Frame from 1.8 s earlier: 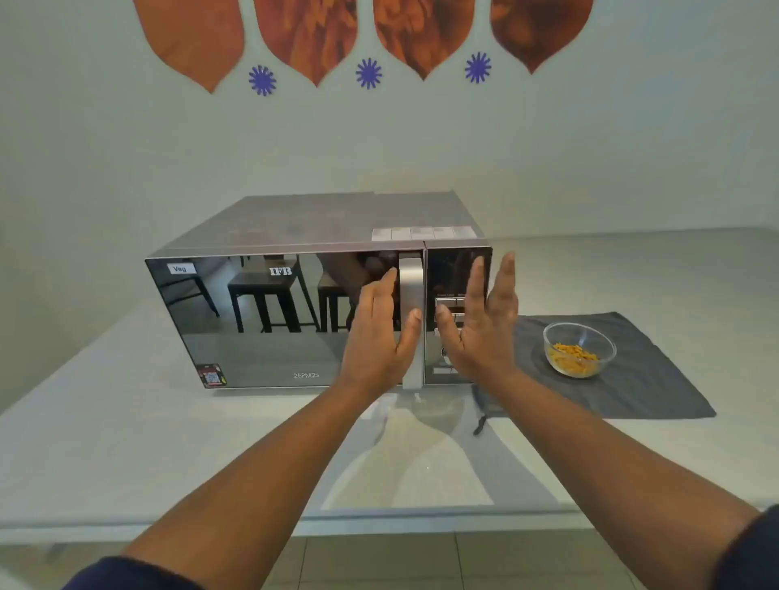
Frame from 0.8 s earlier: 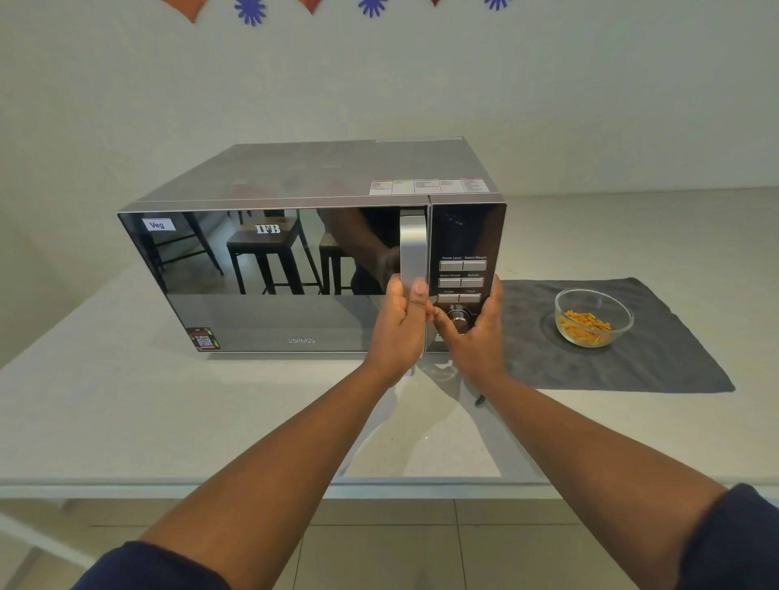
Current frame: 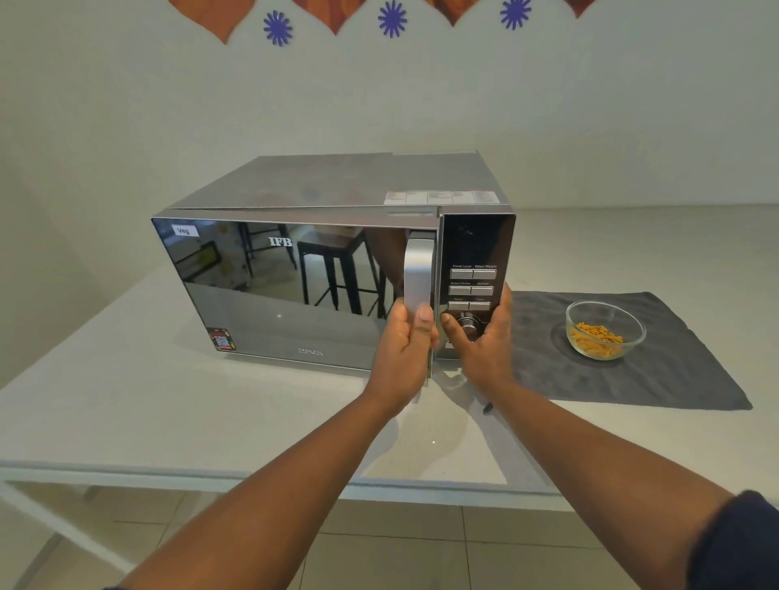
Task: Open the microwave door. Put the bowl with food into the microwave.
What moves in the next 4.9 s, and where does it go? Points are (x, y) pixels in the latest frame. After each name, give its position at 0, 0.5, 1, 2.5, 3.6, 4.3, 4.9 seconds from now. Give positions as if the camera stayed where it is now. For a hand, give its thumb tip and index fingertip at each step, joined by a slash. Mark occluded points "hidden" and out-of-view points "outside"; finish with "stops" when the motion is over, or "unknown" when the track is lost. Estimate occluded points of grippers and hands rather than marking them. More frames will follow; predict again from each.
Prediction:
mirrored microwave door: (302, 296) (289, 307) (294, 332) (119, 399) (83, 409) stops
left hand: (428, 306)/(433, 309) (429, 292)/(412, 231) (371, 218)/(382, 226) (145, 266)/(147, 244) (325, 226)/(315, 181) (571, 298)/(557, 273) (574, 302)/(574, 301)
right hand: (443, 312)/(495, 276) (443, 232)/(462, 192) (417, 224)/(419, 200) (372, 227)/(371, 197) (404, 236)/(406, 186) (650, 285)/(655, 269) (635, 313)/(625, 310)

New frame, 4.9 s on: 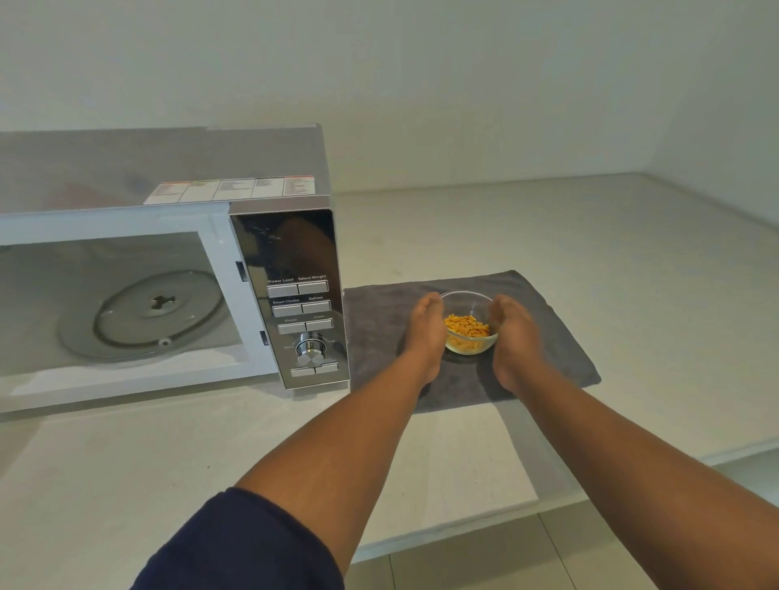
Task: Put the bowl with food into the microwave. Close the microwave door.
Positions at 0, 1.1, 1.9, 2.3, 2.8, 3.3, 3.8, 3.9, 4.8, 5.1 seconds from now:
glass bowl with yellow food: (466, 324) (371, 414) (108, 401) (109, 316) (135, 292) (143, 291) stops
left hand: (439, 298)/(442, 295) (330, 390)/(333, 369) (55, 384)/(68, 355) (73, 300)/(90, 282) (100, 265)/(121, 266) (110, 264)/(129, 266) (94, 272)/(105, 264) (83, 280)/(87, 263) outside outside
right hand: (498, 302)/(490, 299) (407, 371)/(402, 359) (170, 362)/(188, 339) (155, 293)/(154, 282) (171, 272)/(169, 259) (175, 274)/(175, 259) (178, 271)/(197, 245) (180, 271)/(198, 246) outside (58, 263)/(55, 213)

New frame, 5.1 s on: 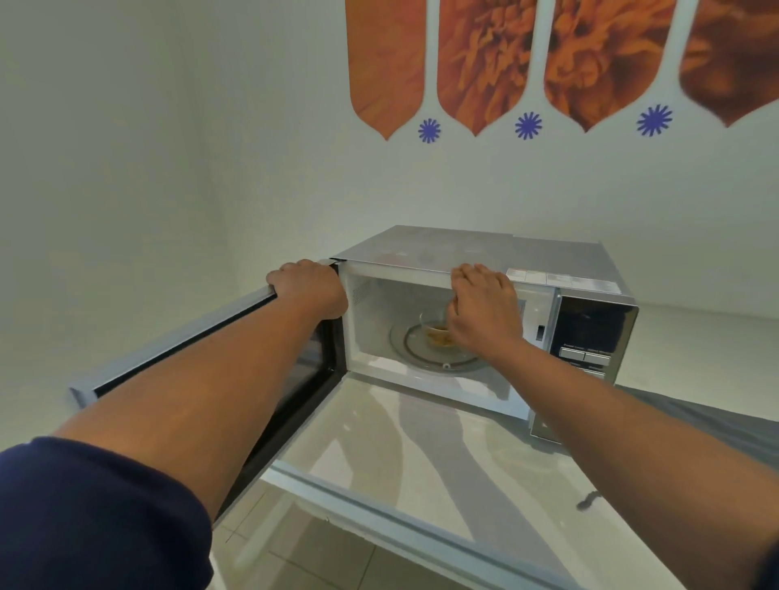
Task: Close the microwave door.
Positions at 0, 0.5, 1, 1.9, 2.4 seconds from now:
mirrored microwave door: (250, 392) (303, 399) (384, 380) (416, 351) (416, 351)
left hand: (322, 299)/(314, 285) (338, 276)/(334, 281) (382, 283)/(378, 294) (527, 291)/(528, 272) (534, 295)/(537, 273)
right hand: (457, 300)/(457, 274) (470, 292)/(467, 301) (486, 280)/(497, 295) (533, 290)/(530, 283) (544, 291)/(543, 274)

